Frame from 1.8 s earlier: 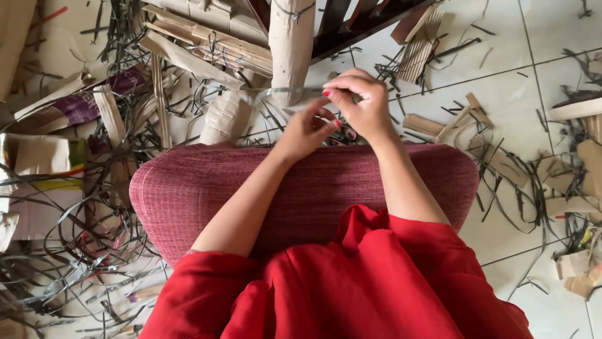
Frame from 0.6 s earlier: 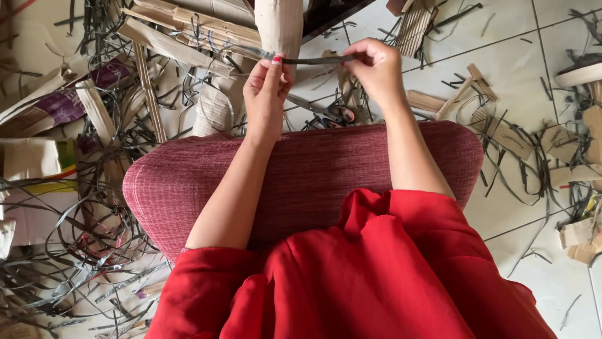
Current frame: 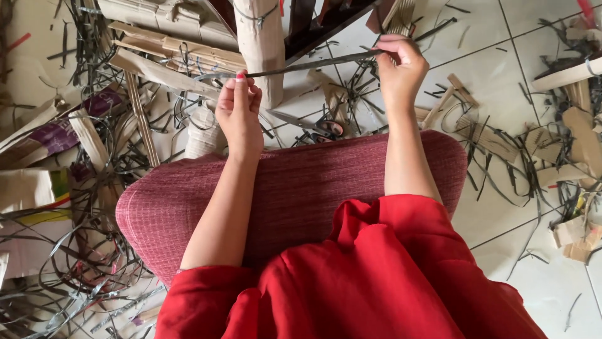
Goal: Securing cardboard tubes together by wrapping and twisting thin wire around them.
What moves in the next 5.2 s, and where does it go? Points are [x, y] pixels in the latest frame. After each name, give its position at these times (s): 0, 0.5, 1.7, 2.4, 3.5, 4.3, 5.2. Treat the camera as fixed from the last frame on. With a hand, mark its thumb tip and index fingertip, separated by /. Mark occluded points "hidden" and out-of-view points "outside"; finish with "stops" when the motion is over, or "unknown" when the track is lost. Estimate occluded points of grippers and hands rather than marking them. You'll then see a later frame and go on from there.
black-handled scissors: [312, 126] [312, 126] [343, 108] [279, 107] [279, 156] [247, 155] [245, 165]
thin dark grey tying strip: [306, 65] [271, 67] [286, 97] [246, 100] [251, 75] [254, 88] [249, 89]
left hand: [241, 80]/[246, 84] [241, 79]/[242, 79] [284, 95]/[283, 94] [261, 83]/[253, 91] [238, 79]/[236, 83] [250, 85]/[250, 86] [242, 87]/[247, 96]
right hand: [380, 52]/[377, 47] [370, 84]/[382, 71] [348, 108]/[344, 101] [294, 122]/[307, 99] [311, 154]/[313, 153] [300, 141]/[290, 159] [302, 153]/[296, 166]

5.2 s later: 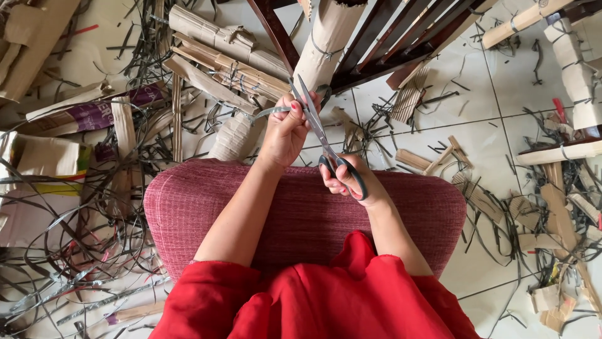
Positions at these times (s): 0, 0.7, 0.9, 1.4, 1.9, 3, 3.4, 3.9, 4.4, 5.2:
black-handled scissors: [326, 146] [360, 150] [357, 146] [339, 147] [340, 153] stops
thin dark grey tying strip: [299, 104] [191, 79] [207, 74] [248, 61] [330, 115] [331, 126] [332, 121] [300, 108] [312, 87] [313, 96]
left hand: [295, 100]/[295, 109] [197, 63]/[204, 56] [172, 65]/[199, 47] [242, 69]/[238, 59] [335, 129]/[333, 122] [332, 112]/[329, 119] [312, 99]/[310, 105] [321, 108]/[315, 106] [334, 114]/[330, 114] [336, 123]/[327, 124]
right hand: [338, 164]/[323, 177] [352, 167]/[354, 170] [365, 164]/[357, 167] [357, 162]/[362, 154] [351, 139]/[344, 154] [363, 165]/[371, 173] [373, 155]/[376, 155] [320, 124]/[323, 119] [327, 122]/[336, 123] [331, 134]/[338, 130]

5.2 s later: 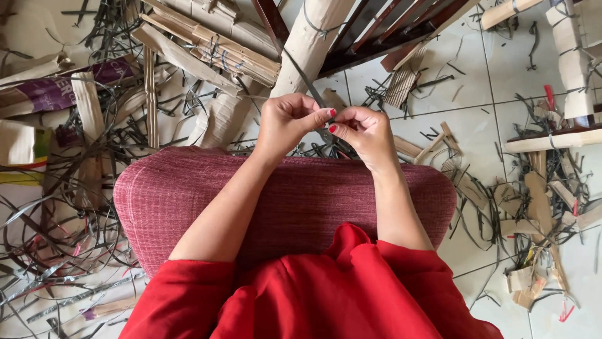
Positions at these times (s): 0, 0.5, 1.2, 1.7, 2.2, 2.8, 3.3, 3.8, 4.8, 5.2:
thin dark grey tying strip: [307, 82] [313, 73] [320, 76] [325, 83] [334, 92] [346, 98] [346, 109] [339, 120] [333, 125] [338, 103]
left hand: [331, 114]/[322, 114] [333, 107]/[324, 104] [333, 108]/[327, 108] [334, 106]/[336, 107] [336, 119]/[331, 83] [340, 118]/[341, 117] [338, 117]/[340, 116] [336, 126]/[335, 120] [331, 127]/[332, 123] [328, 121]/[330, 118]

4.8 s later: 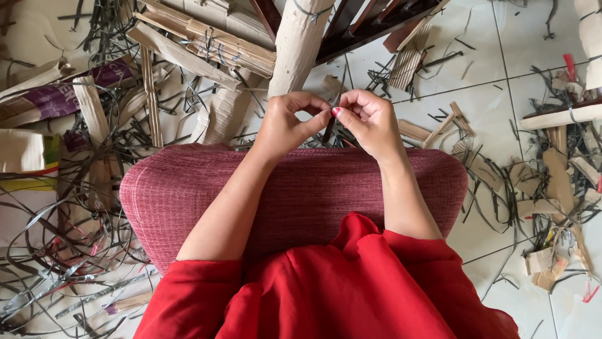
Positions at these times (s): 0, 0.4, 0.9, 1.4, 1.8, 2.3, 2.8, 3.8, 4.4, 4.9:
thin dark grey tying strip: [334, 111] [337, 88] [351, 74] [433, 40] [404, 80] [330, 91] [345, 49] [291, 17] [270, 31] [299, 70]
left hand: [331, 113]/[332, 109] [328, 107]/[330, 104] [285, 72]/[287, 74] [245, 110]/[240, 111] [273, 110]/[257, 102] [313, 85]/[313, 81] [266, 49]/[272, 39] [260, 1]/outside [212, 36]/[209, 22] [272, 90]/[278, 82]
right hand: [335, 108]/[337, 106] [333, 105]/[334, 108] [367, 86]/[369, 83] [446, 65]/[448, 62] [410, 87]/[412, 80] [351, 101]/[348, 96] [406, 76]/[409, 69] [347, 35]/[349, 30] [334, 64]/[334, 55] [328, 93]/[329, 87]

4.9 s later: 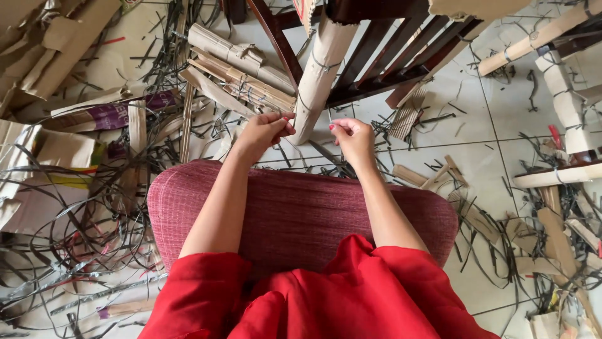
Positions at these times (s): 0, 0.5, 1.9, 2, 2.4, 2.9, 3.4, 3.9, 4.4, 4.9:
thin dark grey tying strip: [309, 108] [310, 109] [309, 111] [309, 110] [308, 106] [313, 102] [316, 102] [321, 109] [318, 105] [313, 105]
left hand: [285, 121]/[291, 117] [313, 112]/[312, 112] [315, 124]/[315, 125] [315, 123]/[314, 125] [315, 118]/[315, 121] [294, 101]/[300, 105] [301, 110]/[300, 114] [319, 107]/[322, 107] [316, 104]/[315, 98] [307, 109]/[309, 85]
right hand: [331, 128]/[332, 124] [320, 126]/[322, 125] [318, 114]/[320, 113] [319, 116]/[320, 115] [318, 112]/[313, 112] [336, 100]/[337, 106] [339, 107]/[341, 112] [324, 120]/[327, 123] [316, 108]/[321, 106] [322, 105]/[318, 101]

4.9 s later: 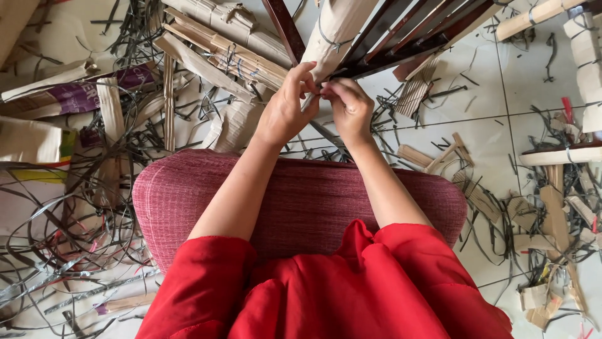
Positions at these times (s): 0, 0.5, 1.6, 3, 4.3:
black-handled scissors: [335, 142] [335, 142] [335, 142] [322, 140] [344, 113]
thin dark grey tying strip: [318, 89] [315, 88] [314, 85] [309, 89] [304, 86]
left hand: [310, 93]/[314, 66] [314, 91]/[311, 87] [319, 98]/[319, 100] [304, 98]/[313, 94] [302, 98]/[302, 107]
right hand: [328, 88]/[324, 84] [316, 95]/[316, 95] [333, 118]/[332, 118] [335, 150]/[338, 136] [364, 138]/[363, 141]

